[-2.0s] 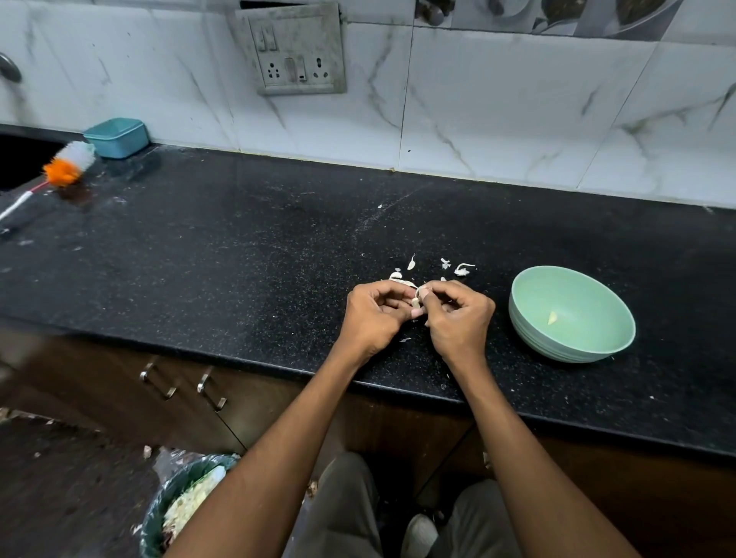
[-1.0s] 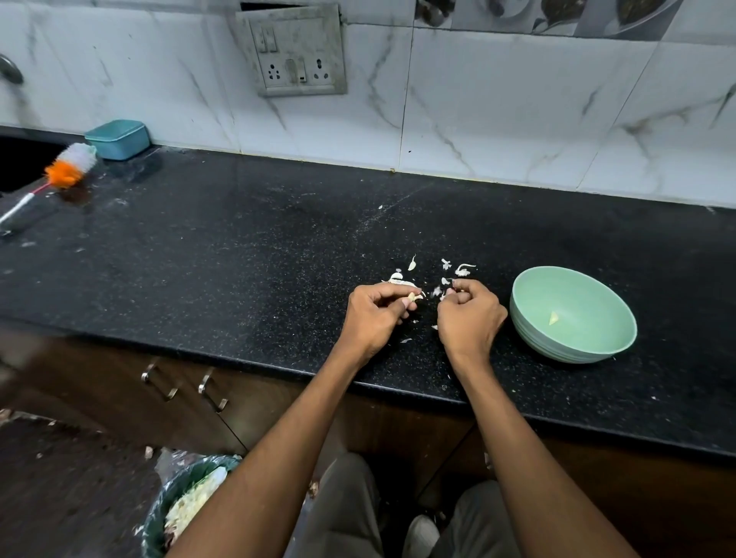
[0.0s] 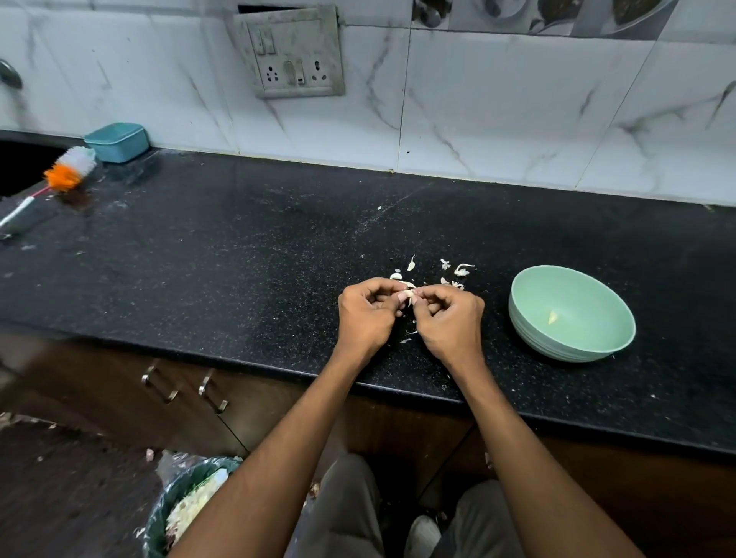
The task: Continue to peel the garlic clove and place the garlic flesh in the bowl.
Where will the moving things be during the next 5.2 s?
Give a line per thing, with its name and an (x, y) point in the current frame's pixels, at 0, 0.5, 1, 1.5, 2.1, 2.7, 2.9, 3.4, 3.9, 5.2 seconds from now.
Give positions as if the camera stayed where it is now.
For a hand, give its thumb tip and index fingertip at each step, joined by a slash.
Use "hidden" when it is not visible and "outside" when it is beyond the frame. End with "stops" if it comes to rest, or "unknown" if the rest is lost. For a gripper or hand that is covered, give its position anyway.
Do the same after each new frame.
right hand: (417, 299)/(412, 296) (418, 301)/(411, 297) (414, 304)/(409, 303) (415, 301)/(409, 297) (433, 294)/(424, 293) (450, 295)/(443, 280) (430, 285)/(426, 304) (418, 299)/(413, 300) (423, 300)/(413, 298) (415, 299)/(412, 291)

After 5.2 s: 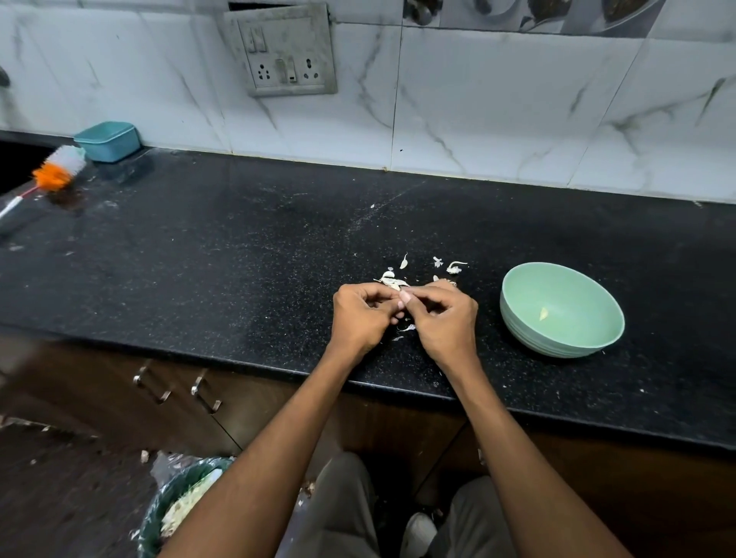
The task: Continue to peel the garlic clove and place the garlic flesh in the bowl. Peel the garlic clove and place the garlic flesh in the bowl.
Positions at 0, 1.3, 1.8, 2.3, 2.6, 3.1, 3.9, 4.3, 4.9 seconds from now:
small garlic clove: (401, 299) hidden (562, 329) stops
slender unpeeled garlic clove: (404, 262) (404, 262) (404, 262) (404, 262) (404, 262) (404, 262) (408, 280) hidden hidden
left hand: (401, 301)/(403, 300) (405, 319)/(412, 316) (374, 295)/(384, 284) (373, 295)/(384, 285) (373, 296)/(384, 286) (375, 299)/(385, 289) (373, 300)/(384, 290) (380, 298)/(389, 291) (367, 300)/(380, 288)
right hand: (407, 297)/(404, 288) (485, 303)/(473, 288) (421, 318)/(413, 308) (407, 320)/(396, 309) (435, 311)/(424, 293) (439, 304)/(429, 285) (420, 273)/(409, 269) (429, 283)/(415, 279) (401, 283)/(393, 270)

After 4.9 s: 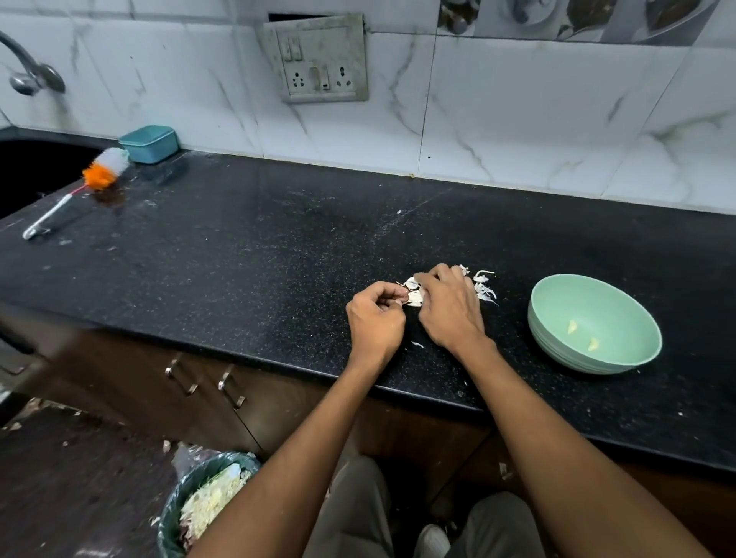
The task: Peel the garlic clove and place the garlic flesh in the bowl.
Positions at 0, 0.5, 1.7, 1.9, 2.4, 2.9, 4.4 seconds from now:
small garlic clove: hidden (424, 287) (430, 304) (430, 305) (427, 305) (427, 306) (425, 311)
left hand: (392, 305)/(406, 294) (395, 306)/(407, 295) (422, 306)/(427, 302) (425, 311)/(428, 303) (421, 307)/(424, 302) (418, 310)/(424, 305) (419, 313)/(426, 307)
right hand: (426, 290)/(418, 277) (434, 290)/(425, 277) (435, 304)/(427, 309) (437, 303)/(429, 310) (434, 307)/(426, 310) (435, 305)/(431, 305) (428, 312)/(429, 301)

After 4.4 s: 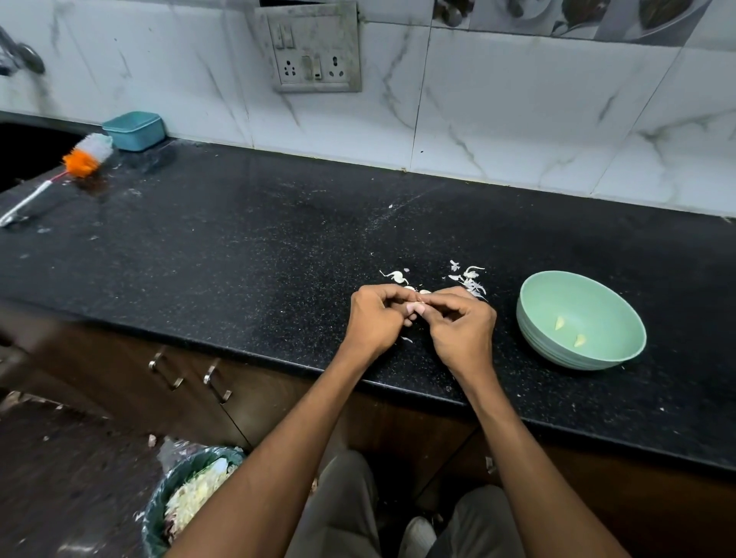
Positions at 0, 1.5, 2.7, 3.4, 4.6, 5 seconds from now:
left hand: (409, 308)/(416, 302) (407, 304)/(413, 310) (404, 306)/(404, 310) (401, 300)/(405, 305) (415, 317)/(409, 310) (416, 320)/(407, 316)

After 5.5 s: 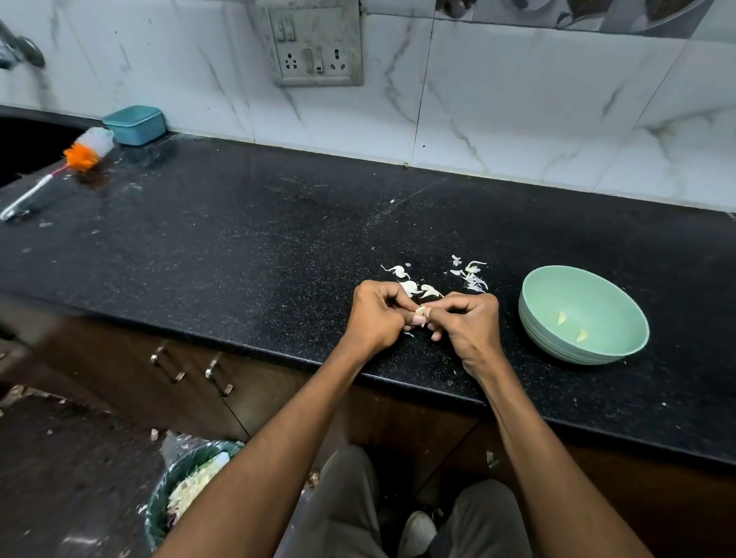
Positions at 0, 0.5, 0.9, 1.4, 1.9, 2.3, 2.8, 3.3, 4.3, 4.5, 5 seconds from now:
small garlic clove: (422, 311) (424, 303) (426, 300) (422, 295) (420, 298) (417, 306) (420, 306) (423, 301) (409, 291) (412, 291) (416, 293)
left hand: (421, 321)/(416, 314) (423, 313)/(416, 306) (412, 299)/(409, 289) (416, 300)/(421, 294) (414, 300)/(415, 298) (407, 307)/(415, 306) (411, 307)/(416, 307) (409, 306)/(420, 299) (406, 293)/(413, 288) (409, 294)/(418, 286) (412, 296)/(421, 285)
right hand: (420, 312)/(421, 310) (427, 303)/(427, 302) (431, 304)/(426, 302) (432, 294)/(429, 300) (429, 296)/(424, 297) (426, 301)/(415, 303) (424, 304)/(422, 307) (432, 302)/(425, 301) (439, 298)/(432, 299) (439, 295)/(430, 307) (433, 300)/(428, 288)

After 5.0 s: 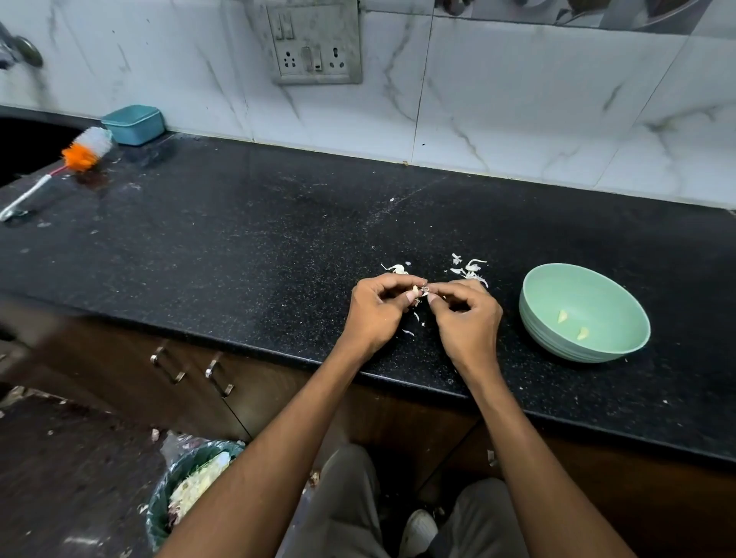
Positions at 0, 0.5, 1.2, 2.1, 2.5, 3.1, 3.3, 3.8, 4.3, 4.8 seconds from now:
right hand: (433, 298)/(428, 286) (425, 298)/(422, 294) (424, 299)/(418, 300) (436, 296)/(432, 293) (424, 299)/(421, 300) (417, 303)/(412, 304) (419, 306)/(415, 306) (421, 296)/(427, 295) (418, 306)/(427, 294) (426, 305)/(439, 296)

